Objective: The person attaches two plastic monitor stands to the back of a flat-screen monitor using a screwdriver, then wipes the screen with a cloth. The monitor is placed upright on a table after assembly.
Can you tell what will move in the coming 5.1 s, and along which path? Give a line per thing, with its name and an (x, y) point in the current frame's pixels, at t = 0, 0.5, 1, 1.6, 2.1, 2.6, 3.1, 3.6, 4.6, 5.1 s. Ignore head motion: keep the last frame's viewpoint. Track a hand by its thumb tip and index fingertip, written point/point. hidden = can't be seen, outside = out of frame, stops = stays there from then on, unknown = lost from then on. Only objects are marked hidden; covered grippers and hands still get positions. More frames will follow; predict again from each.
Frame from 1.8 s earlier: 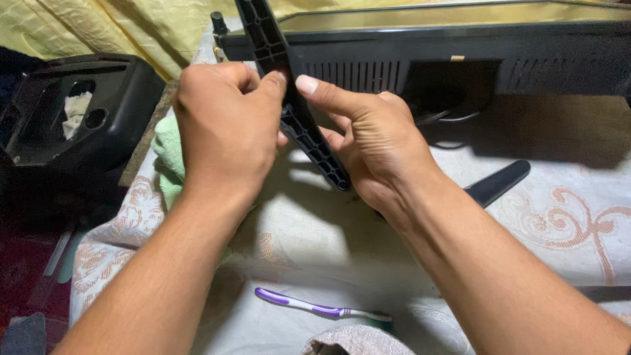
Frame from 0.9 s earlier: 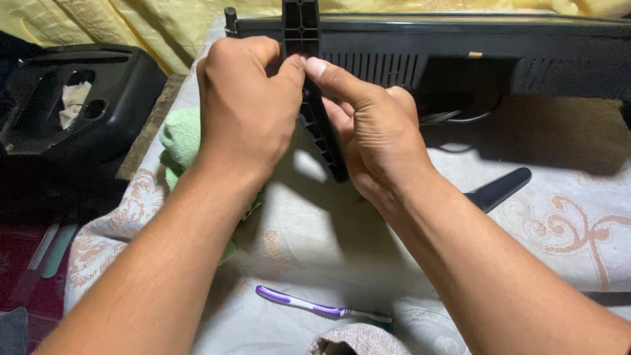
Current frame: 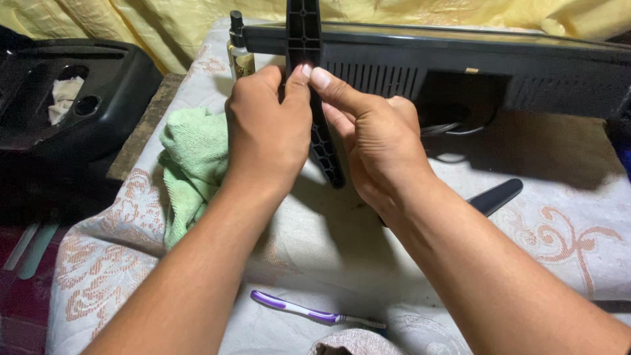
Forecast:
black plastic monitor stand: (310, 89) (301, 97) (307, 97) (308, 96) (308, 97) (308, 98) (309, 101) (308, 104) (309, 110) (308, 113)
red-handled screwdriver: hidden (252, 165) (246, 160) (209, 165) (241, 157) (244, 155) (259, 163) (277, 164) (259, 164) (261, 157)
left hand: (302, 68)/(304, 99) (229, 162)/(225, 166) (253, 176)/(225, 185) (196, 185)/(200, 198) (234, 172)/(223, 207) (234, 180)/(222, 223) (245, 167)/(233, 229) (258, 160)/(272, 175) (236, 162)/(256, 178) (244, 179)/(232, 181)
right hand: (324, 77)/(316, 88) (319, 81)/(321, 94) (325, 84)/(326, 95) (325, 83)/(327, 90) (328, 84)/(331, 94) (329, 85)/(330, 95) (329, 89)/(332, 98) (327, 89)/(329, 101) (328, 99)/(331, 105) (327, 102)/(329, 108)

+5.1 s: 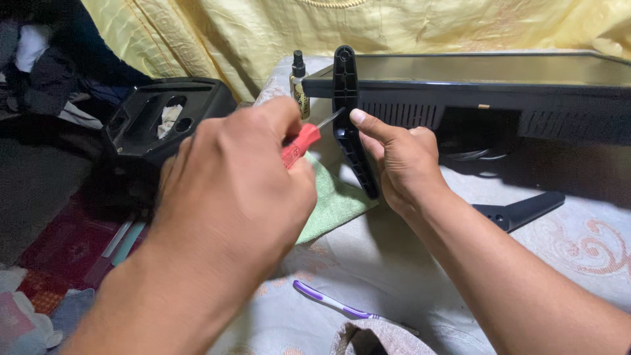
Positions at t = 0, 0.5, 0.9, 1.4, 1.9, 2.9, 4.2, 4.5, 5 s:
red-handled screwdriver: (303, 140) (303, 145) (308, 141) (303, 151) (307, 160) (307, 160) (308, 153) (304, 148) (302, 157)
left hand: (290, 155)/(283, 159) (297, 155)/(282, 187) (304, 143)/(291, 169) (318, 157)/(320, 186) (307, 151)/(315, 171) (295, 154)/(306, 168) (312, 163)/(303, 171) (297, 126)/(315, 148) (300, 155)/(299, 184)
right hand: (358, 115)/(362, 122) (359, 116)/(363, 123) (359, 114)/(359, 123) (359, 115)/(362, 121) (357, 119)/(363, 126) (353, 125)/(356, 132) (351, 121)/(356, 130) (353, 122)/(353, 132) (351, 121)/(351, 136)

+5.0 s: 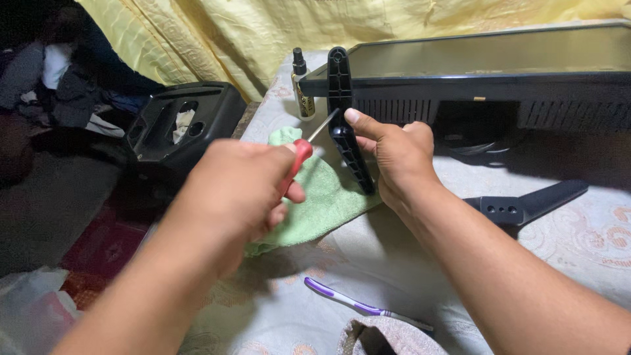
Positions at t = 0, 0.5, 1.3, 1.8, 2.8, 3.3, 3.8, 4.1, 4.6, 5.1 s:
left hand: (298, 151)/(299, 179) (285, 148)/(305, 167) (289, 144)/(299, 153) (292, 138)/(301, 140) (288, 158)/(296, 169) (307, 129)/(305, 164) (297, 160)/(286, 157) (278, 138)/(293, 150) (303, 151)/(287, 183) (302, 146)/(292, 191)

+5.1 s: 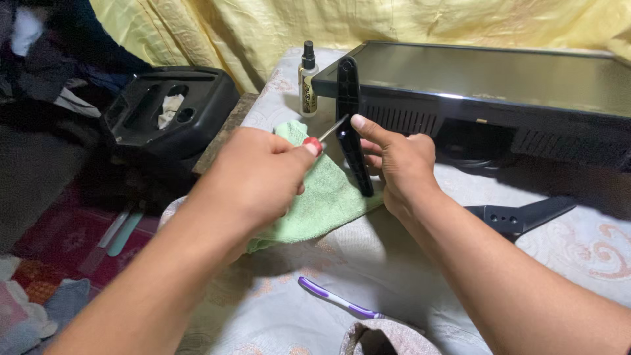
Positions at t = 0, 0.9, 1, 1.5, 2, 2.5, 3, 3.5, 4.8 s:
black plastic monitor stand: (347, 127) (345, 110) stops
red-handled screwdriver: (311, 147) (270, 144) (269, 140) (255, 132) (175, 134) (214, 143) (226, 156) (211, 156) (305, 217)
light green cloth: (317, 194) (300, 176) (296, 176) (294, 166) (227, 132) (246, 129) (261, 144) stops
small black screw: hidden hidden hidden hidden hidden hidden (298, 201) (326, 196) (356, 135)
left hand: (319, 146)/(306, 192) (301, 163)/(269, 182) (290, 158)/(283, 167) (276, 155)/(274, 161) (195, 135)/(208, 124) (222, 126)/(226, 125) (232, 120)/(239, 148) (229, 154)/(232, 165) (311, 222)/(321, 236)
right hand: (358, 123)/(361, 139) (329, 176)/(331, 157) (323, 181)/(323, 172) (343, 192)/(341, 145) (369, 183)/(350, 164) (316, 189)/(300, 184) (310, 189)/(302, 194) (327, 205)/(340, 208) (364, 133)/(353, 137)

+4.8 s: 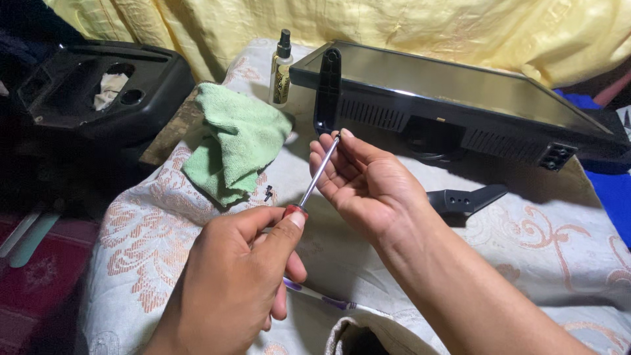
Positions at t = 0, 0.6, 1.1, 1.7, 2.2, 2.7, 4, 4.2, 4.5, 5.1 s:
red-handled screwdriver: (295, 214) (287, 212) (296, 207) (289, 183) (292, 168) (296, 161) (294, 174) (294, 172) (296, 161) (298, 167)
small black screw: (339, 135) (336, 143) (339, 136) (326, 120) (326, 111) (329, 117) hidden hidden hidden hidden
left hand: (304, 219)/(308, 234) (293, 223)/(284, 230) (300, 230)/(291, 214) (295, 202)/(289, 210) (296, 174)/(295, 183) (302, 166)/(295, 176) (303, 206)/(280, 163) (265, 168)/(291, 186) (281, 187)/(282, 186) (252, 172)/(294, 182)
right hand: (347, 133)/(335, 137) (342, 136)/(337, 142) (345, 131)/(334, 137) (335, 119)/(325, 127) (332, 121)/(323, 126) (326, 131)/(320, 135) (297, 151)/(298, 169) (304, 151)/(291, 151) (311, 154)/(293, 152) (310, 148)/(295, 147)

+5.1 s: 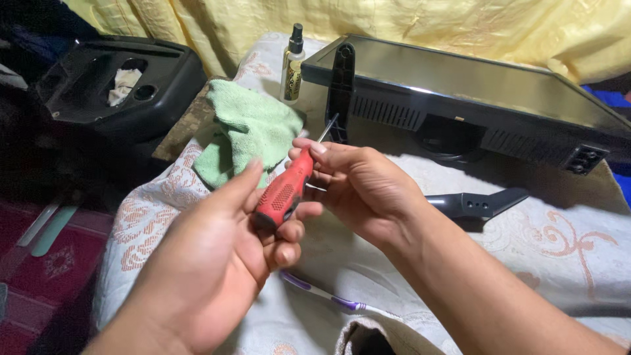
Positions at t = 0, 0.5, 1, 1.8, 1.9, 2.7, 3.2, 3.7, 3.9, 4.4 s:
red-handled screwdriver: (301, 165) (302, 161) (303, 156) (299, 164) (297, 166) (305, 160) (306, 161) (308, 149) (285, 152) (237, 169)
left hand: (252, 170)/(297, 181) (300, 203)/(300, 155) (279, 171)/(294, 172) (294, 187)/(301, 190) (303, 199)/(289, 156) (291, 172)/(308, 186) (298, 152)/(301, 182) (306, 161)/(302, 193) (261, 155)/(264, 182) (226, 186)/(248, 189)
right hand: (314, 145)/(298, 144) (310, 132)/(301, 151) (317, 141)/(297, 141) (317, 132)/(304, 146) (308, 127)/(299, 155) (316, 131)/(305, 144) (317, 133)/(305, 150) (322, 169)/(316, 174) (316, 176)/(315, 176) (282, 201)/(271, 194)

